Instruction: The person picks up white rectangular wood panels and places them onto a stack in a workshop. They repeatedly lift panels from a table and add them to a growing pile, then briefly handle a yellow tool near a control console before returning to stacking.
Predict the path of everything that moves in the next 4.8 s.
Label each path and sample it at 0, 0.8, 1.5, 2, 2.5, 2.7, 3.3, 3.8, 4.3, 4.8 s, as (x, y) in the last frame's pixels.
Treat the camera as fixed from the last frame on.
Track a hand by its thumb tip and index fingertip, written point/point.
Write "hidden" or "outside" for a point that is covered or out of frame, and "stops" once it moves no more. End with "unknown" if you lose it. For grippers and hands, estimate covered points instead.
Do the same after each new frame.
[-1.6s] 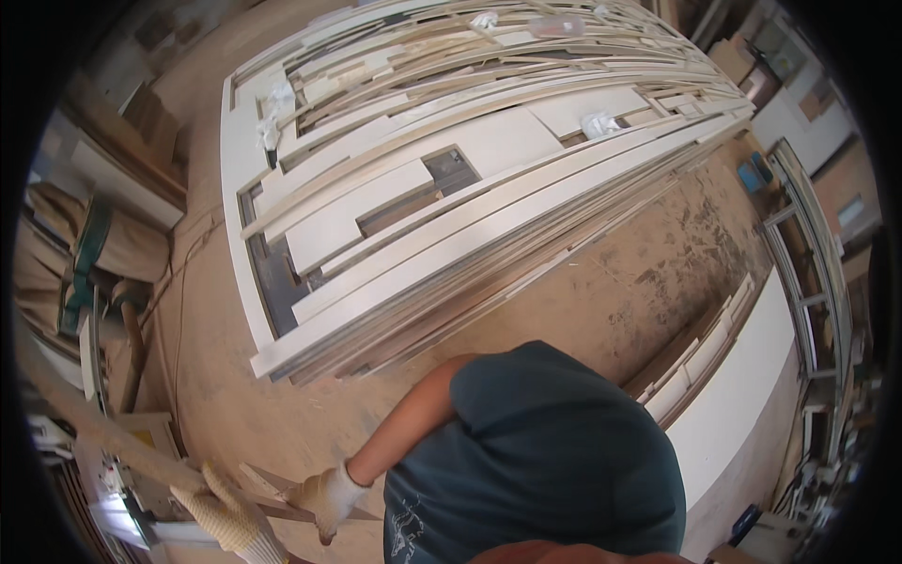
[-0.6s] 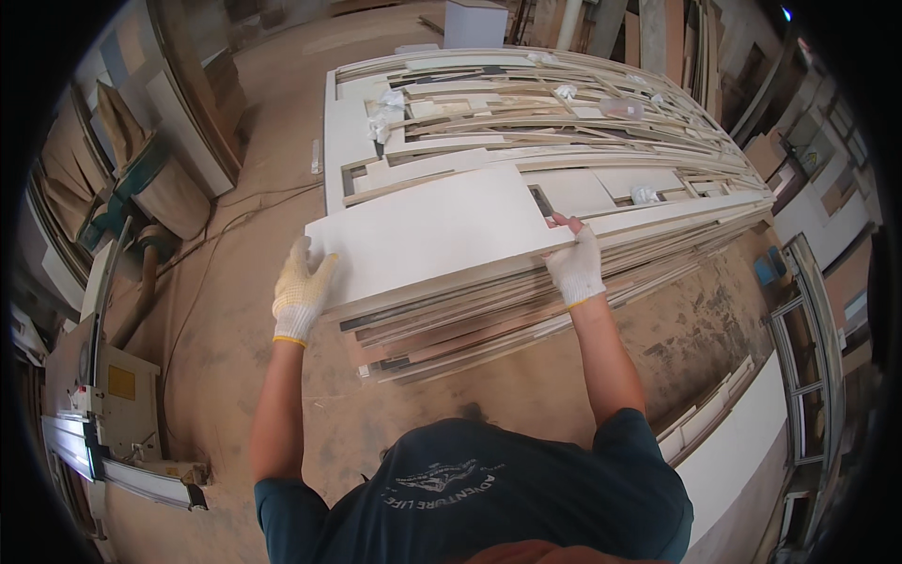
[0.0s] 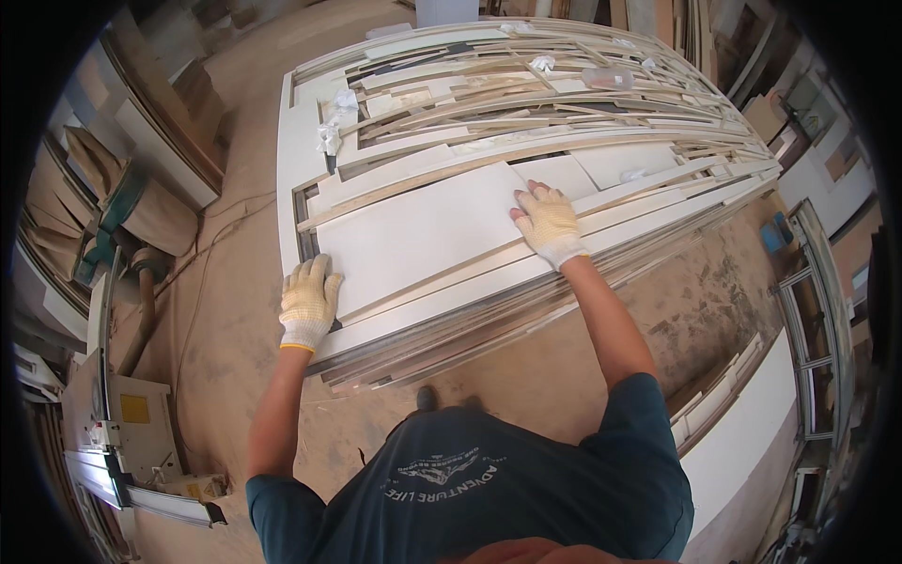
white L-shaped offcut panel: (423, 240) (432, 228) (423, 236) (426, 232) (412, 237) (412, 228) (397, 222) (397, 222) (397, 222) hidden
long thin wood strip: (472, 164) (472, 164) (461, 163) (444, 151) (496, 153) (495, 156) (516, 149) (655, 150) hidden hidden
left hand: (337, 277)/(325, 259) (343, 233)/(328, 218) (308, 228)/(332, 203) (305, 200)/(313, 186) (327, 233)/(329, 219) (326, 234)/(327, 223) (311, 206)/(311, 202) (439, 162)/(415, 151) (629, 86)/(624, 79) (799, 209)/(801, 209)
right hand: (515, 211)/(522, 195) (505, 202)/(510, 194) (501, 193)/(519, 183) (515, 196)/(526, 183) (478, 205)/(490, 184) (474, 210)/(486, 187) (566, 308)/(572, 291) (675, 350)/(675, 340) (723, 305)/(719, 300) (669, 420)/(663, 425)

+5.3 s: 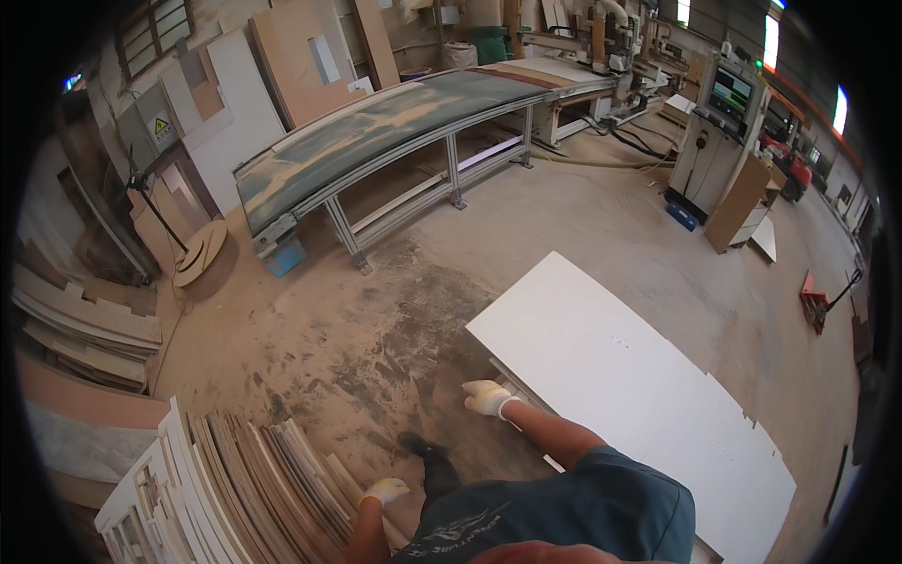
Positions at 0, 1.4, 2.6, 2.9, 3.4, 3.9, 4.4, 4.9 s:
long white rectangular panel: hidden (320, 126) (320, 126) (315, 129) (308, 145) (278, 167) (262, 201) (261, 177)
left hand: (409, 487)/(405, 487) (223, 367)/(230, 372) (262, 163)/(264, 165) (285, 151)/(287, 147) (274, 158)/(280, 156) (258, 193)/(263, 192) (284, 174)/(295, 182) (288, 167)/(291, 173)
right hand: (468, 401)/(468, 392) (280, 230)/(285, 224) (275, 181)/(282, 181) (282, 159)/(292, 156) (290, 154)/(292, 160) (261, 197)/(265, 205) (222, 242)/(226, 250) (241, 278)/(243, 281)

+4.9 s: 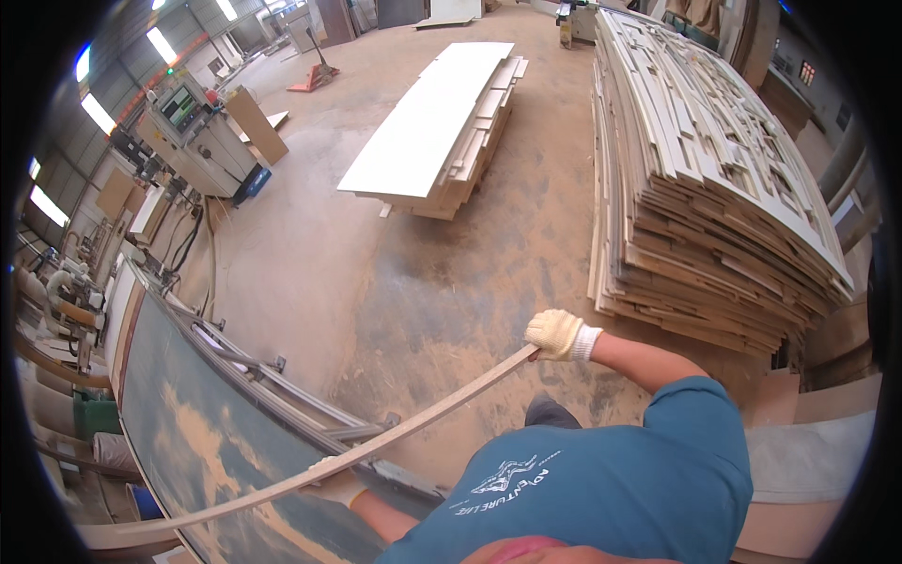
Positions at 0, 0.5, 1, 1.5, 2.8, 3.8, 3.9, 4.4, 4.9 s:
long white rectangular panel: (338, 462) (311, 246) (392, 114) (424, 90) (429, 99) (370, 83) stops
left hand: (297, 486)/(307, 469) (266, 280)/(277, 263) (378, 152)/(391, 155) (448, 141)/(455, 149) (407, 224)/(407, 228) (373, 191)/(374, 195) (359, 189)/(359, 191) (258, 197)/(267, 192) (239, 186)/(247, 183)
right hand: (532, 359)/(533, 342) (502, 238)/(510, 229) (540, 203)/(556, 213) (501, 240)/(505, 252) (423, 212)/(442, 216) (385, 196)/(386, 203) (358, 193)/(356, 199) (262, 195)/(262, 205) (262, 188)/(265, 193)

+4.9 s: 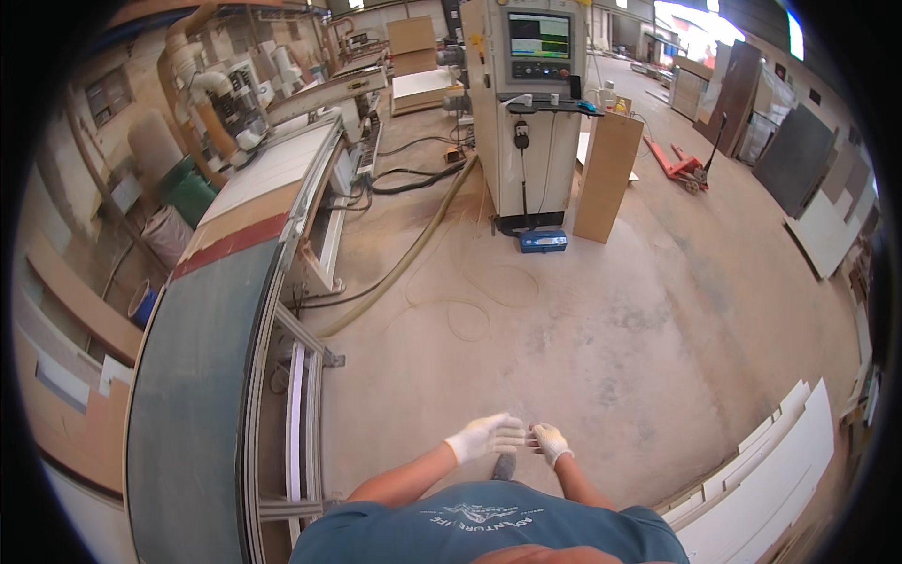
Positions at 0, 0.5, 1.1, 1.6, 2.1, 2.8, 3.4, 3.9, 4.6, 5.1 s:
yellow air blow gun: (478, 45) (478, 45) (478, 45) (478, 43) (475, 30) (431, 159) (449, 156) (473, 156) (499, 146) (497, 137)
left hand: (503, 412)/(519, 425) (405, 431)/(400, 441) (404, 241)/(403, 245) (447, 302)/(448, 313) (404, 246)/(403, 253) (362, 220)/(364, 225) (379, 226)/(384, 231) (413, 203)/(416, 210) (475, 52)/(471, 51) (487, 58)/(483, 61)
right hand: (530, 423)/(525, 429) (526, 281)/(522, 280) (471, 112)/(477, 109) (479, 64)/(485, 63) (468, 37)/(469, 41) (441, 190)/(439, 194) (460, 188)/(458, 192) (483, 186)/(481, 191) (503, 177)/(501, 181) (507, 167)/(505, 169)

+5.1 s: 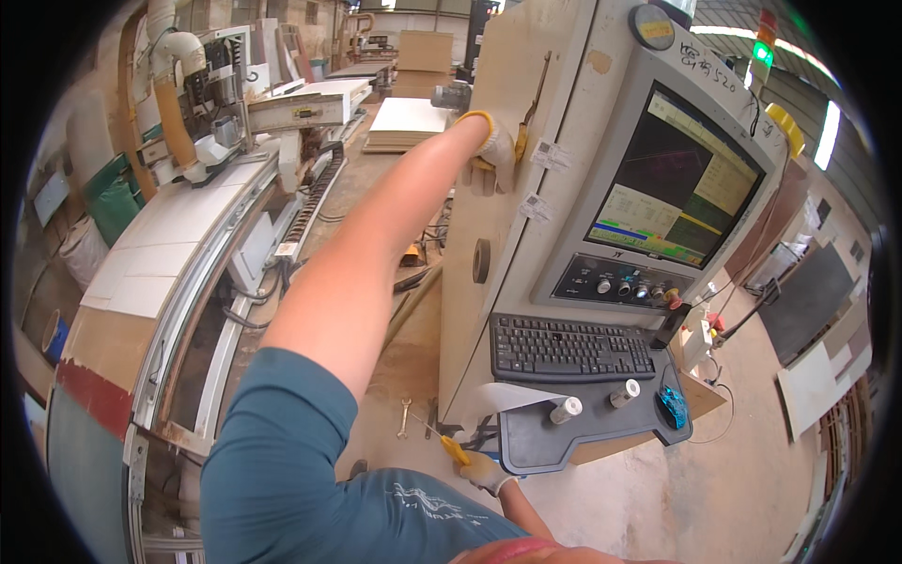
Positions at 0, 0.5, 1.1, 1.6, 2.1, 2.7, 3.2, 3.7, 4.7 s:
yellow air blow gun: (455, 450) (429, 438) (436, 467) (437, 450) (426, 463) (428, 461) (421, 443) (430, 455) (484, 228)
left hand: (504, 192)/(491, 190) (532, 175)/(525, 187) (527, 170)/(523, 168) (516, 135)/(520, 116) (511, 138)/(516, 133) (537, 120)/(510, 142) (540, 119)/(533, 144) (431, 107)/(444, 112) (290, 461)/(288, 466)
right hand: (461, 472)/(456, 465) (431, 464)/(431, 457) (432, 488)/(436, 483) (437, 471)/(438, 464) (423, 474)/(428, 468) (423, 473)/(433, 468) (420, 460)/(428, 450) (428, 472)/(426, 456) (448, 218)/(463, 204)

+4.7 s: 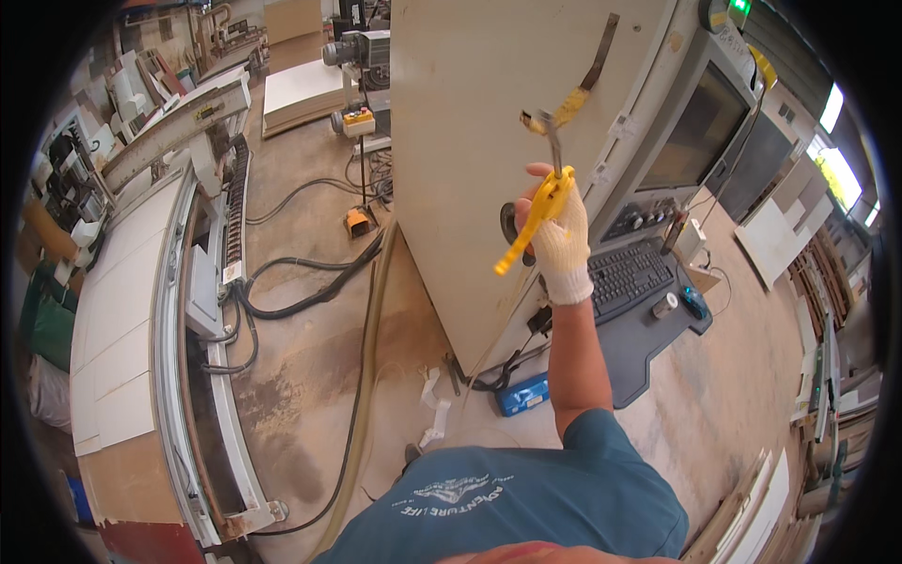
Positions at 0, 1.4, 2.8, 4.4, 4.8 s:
yellow air blow gun: (547, 202) (556, 141) stops
white label roll with loose paper tail: (434, 427) (434, 427) (434, 427) (430, 526) (502, 506)
left hand: (366, 489)/(364, 494) (465, 122)/(476, 114) (436, 554)/(435, 559) (435, 535)/(416, 495) (503, 500)/(495, 475)
right hand: (521, 204)/(523, 182) (531, 420)/(522, 415) (490, 450)/(494, 453) (440, 532)/(425, 522) (515, 515)/(493, 499)

